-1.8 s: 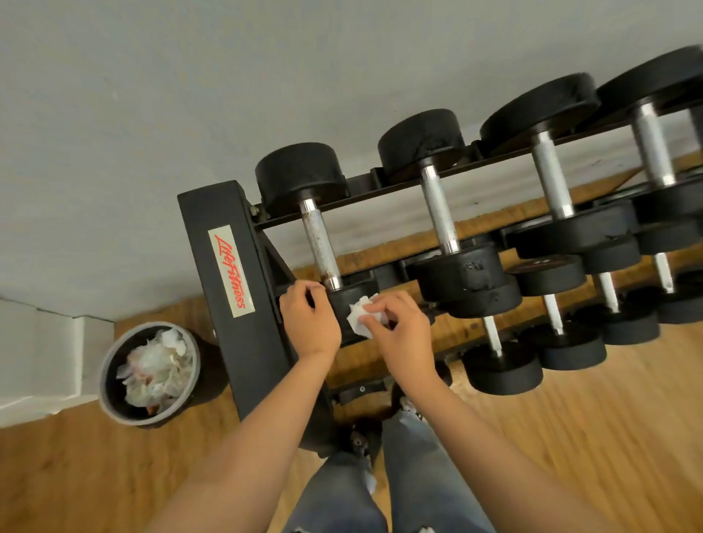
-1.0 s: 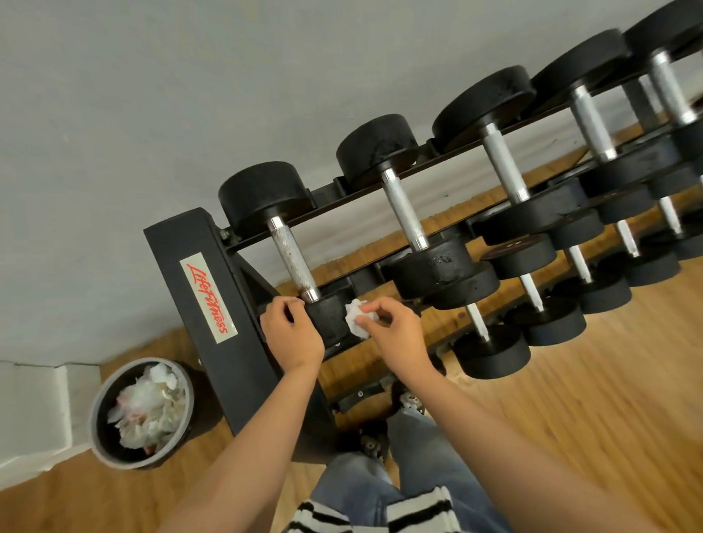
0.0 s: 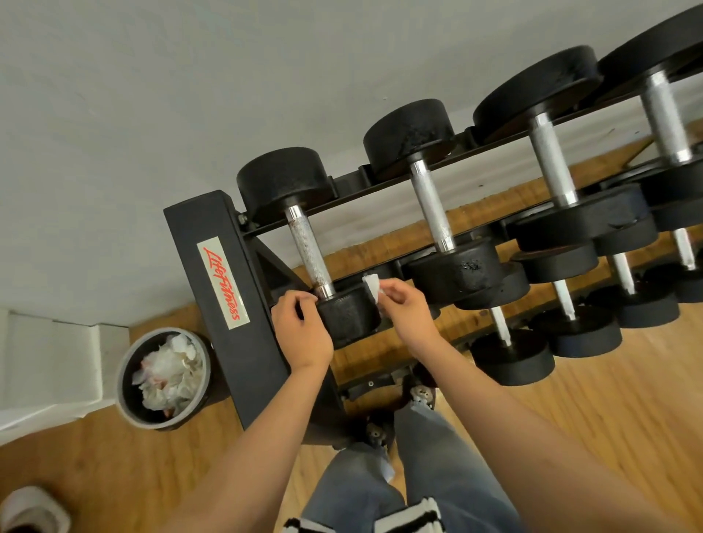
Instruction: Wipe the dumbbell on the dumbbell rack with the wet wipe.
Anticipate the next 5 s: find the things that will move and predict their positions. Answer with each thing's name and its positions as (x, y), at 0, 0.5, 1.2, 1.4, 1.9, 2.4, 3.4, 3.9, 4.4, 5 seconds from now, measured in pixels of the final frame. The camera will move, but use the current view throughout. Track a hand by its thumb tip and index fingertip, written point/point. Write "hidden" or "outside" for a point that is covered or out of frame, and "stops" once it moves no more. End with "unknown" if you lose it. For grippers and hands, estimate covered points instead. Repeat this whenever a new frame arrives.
white wet wipe: (372, 288) (376, 294) (377, 296) (378, 308) (356, 323) (340, 321) (340, 320) (338, 323) (321, 346) (311, 343)
left hand: (304, 297)/(317, 299) (303, 298)/(317, 300) (303, 299)/(316, 301) (303, 298)/(316, 300) (304, 297)/(316, 299) (305, 318)/(307, 300) (328, 331)/(333, 317) (330, 337)/(336, 319) (320, 348)/(319, 334) (309, 339)/(305, 329)
right hand: (375, 294)/(368, 286) (380, 305)/(371, 299) (379, 304)/(367, 290) (383, 313)/(377, 296) (361, 337)/(354, 317) (343, 339)/(335, 327) (339, 342)/(346, 289) (345, 346)/(344, 289) (342, 333)/(344, 288) (342, 312)/(344, 288)

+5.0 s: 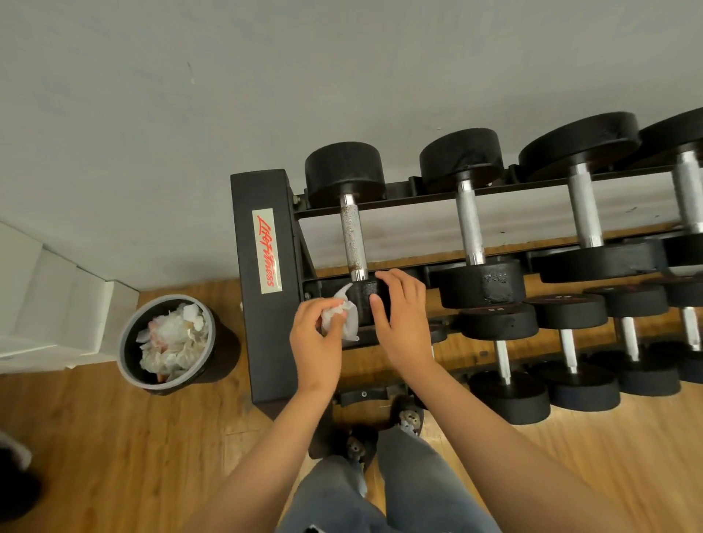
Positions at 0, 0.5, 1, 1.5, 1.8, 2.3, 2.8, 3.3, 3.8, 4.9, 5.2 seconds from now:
white wet wipe: (342, 314) (328, 304) (322, 301) (321, 301) (318, 298) (319, 287) (320, 304) (356, 293) (482, 236) (523, 189) (508, 161)
left hand: (340, 311)/(340, 299) (329, 299)/(327, 288) (322, 297)/(321, 287) (320, 297)/(320, 285) (317, 299)/(319, 283) (319, 295)/(321, 279) (318, 312)/(323, 293) (357, 290)/(353, 269) (487, 233)/(467, 209) (527, 150)/(520, 176) (520, 147)/(510, 146)
right hand: (374, 294)/(380, 273) (375, 279)/(374, 276) (375, 264)/(372, 276) (375, 264)/(372, 276) (375, 266)/(373, 276) (375, 266)/(372, 276) (375, 265)/(373, 276) (381, 262)/(378, 271) (499, 225)/(482, 230) (571, 122)/(567, 127) (530, 130)/(534, 109)

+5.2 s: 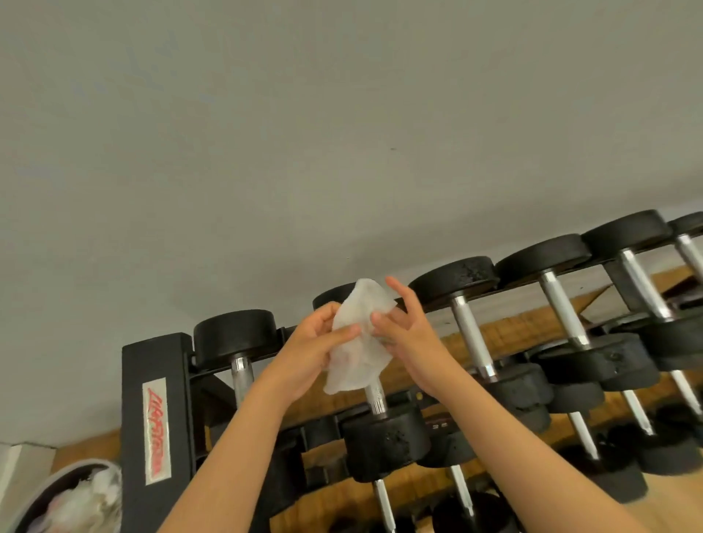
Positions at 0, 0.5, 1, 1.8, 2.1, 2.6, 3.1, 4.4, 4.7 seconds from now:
white wet wipe: (359, 336) (350, 335) (386, 320) (379, 302) (367, 310) (361, 292) (366, 290) stops
left hand: (363, 326)/(361, 320) (339, 304)/(352, 291) (373, 303)/(373, 286) (364, 284)/(366, 294) (349, 287)/(346, 288) (335, 303)/(327, 285) (336, 285)/(343, 291) stops
right hand: (366, 313)/(381, 280) (373, 310)/(371, 286) (406, 309)/(403, 281) (396, 276)/(398, 286) (375, 300)/(378, 293) (376, 313)/(361, 284) (381, 313)/(367, 293) (380, 336)/(368, 290) (379, 325)/(367, 285)

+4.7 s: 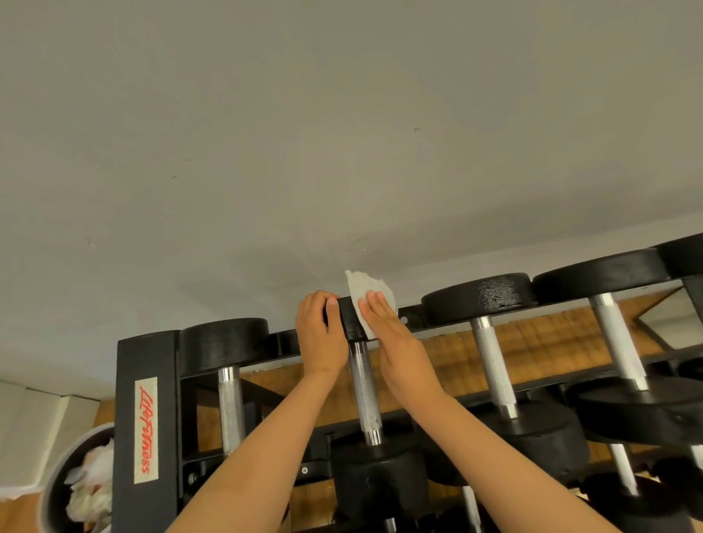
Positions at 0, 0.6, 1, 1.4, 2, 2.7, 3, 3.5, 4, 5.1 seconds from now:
white wet wipe: (370, 301) (374, 311) (373, 310) (369, 300) (382, 315) (389, 302) (391, 303) (392, 304) (395, 317) (361, 300)
right hand: (383, 343)/(370, 298) (371, 336)/(364, 312) (367, 336)/(366, 304) (365, 318)/(364, 302) (378, 324)/(382, 316) (393, 307)/(390, 302) (395, 307)/(390, 305) (395, 313)/(389, 308) (395, 322)/(390, 315) (357, 334)/(350, 322)

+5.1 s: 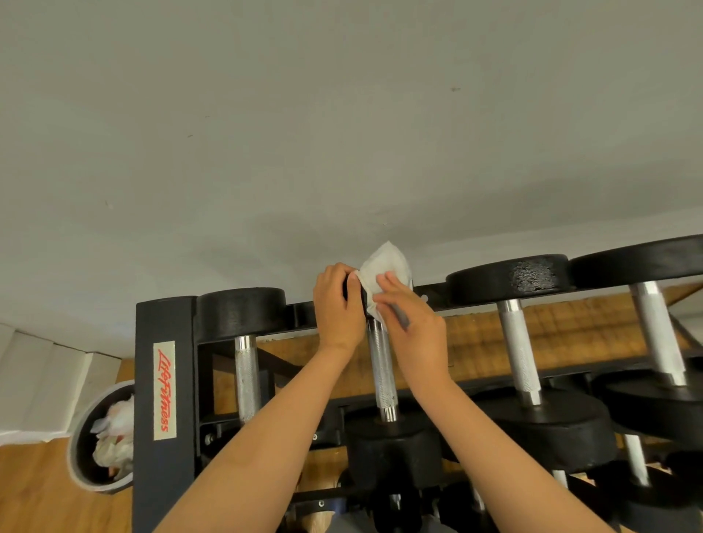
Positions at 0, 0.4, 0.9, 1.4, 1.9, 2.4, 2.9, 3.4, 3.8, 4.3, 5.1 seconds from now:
white wet wipe: (384, 275) (373, 275) (374, 282) (366, 290) (381, 296) (382, 298) (377, 300) (365, 281) (360, 284) (337, 283) (324, 304)
left hand: (353, 272)/(362, 282) (352, 286)/(350, 265) (391, 309)/(389, 284) (371, 302)/(368, 279) (375, 293)/(376, 288) (369, 301)/(368, 297) (386, 317)/(374, 306) (365, 280)/(360, 275) (356, 278)/(349, 275) (336, 284)/(332, 282) (326, 313)/(324, 301)
right hand: (378, 310)/(372, 297) (368, 304)/(363, 293) (388, 312)/(393, 271) (382, 293)/(382, 263) (393, 346)/(400, 312) (395, 392)/(391, 375) (395, 390)/(392, 375) (395, 390)/(392, 373) stops

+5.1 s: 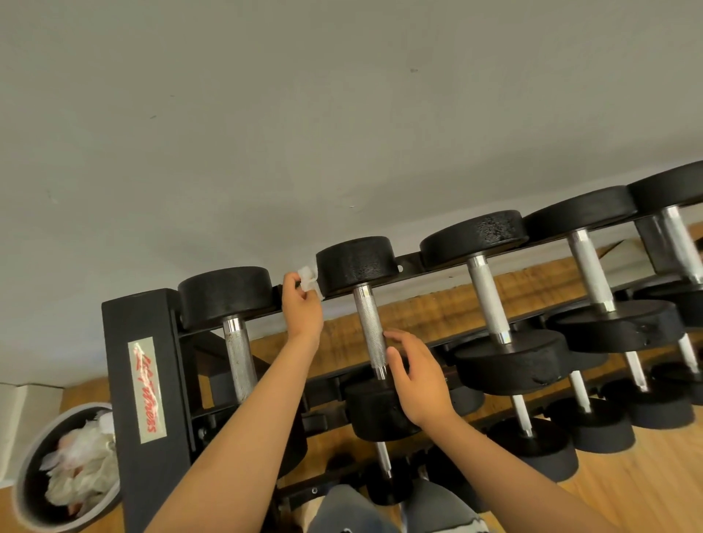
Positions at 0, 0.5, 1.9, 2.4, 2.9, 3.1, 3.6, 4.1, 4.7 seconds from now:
white wet wipe: (309, 281) (307, 279) (377, 279) (362, 341) (369, 328) (368, 328) (370, 311) (383, 301) (404, 308)
left hand: (311, 289)/(307, 278) (312, 291)/(311, 277) (372, 297)/(376, 280) (350, 337)/(356, 330) (349, 321)/(362, 313) (360, 310)/(360, 309) (343, 303)/(339, 293) (361, 309)/(349, 271) (400, 319)/(384, 307)
right hand: (389, 348)/(383, 331) (390, 348)/(385, 331) (388, 348)/(383, 332) (386, 349)/(384, 332) (388, 316)/(385, 307) (394, 305)/(393, 304) (410, 303)/(413, 303) (410, 300)/(412, 282) (409, 296)/(414, 265)

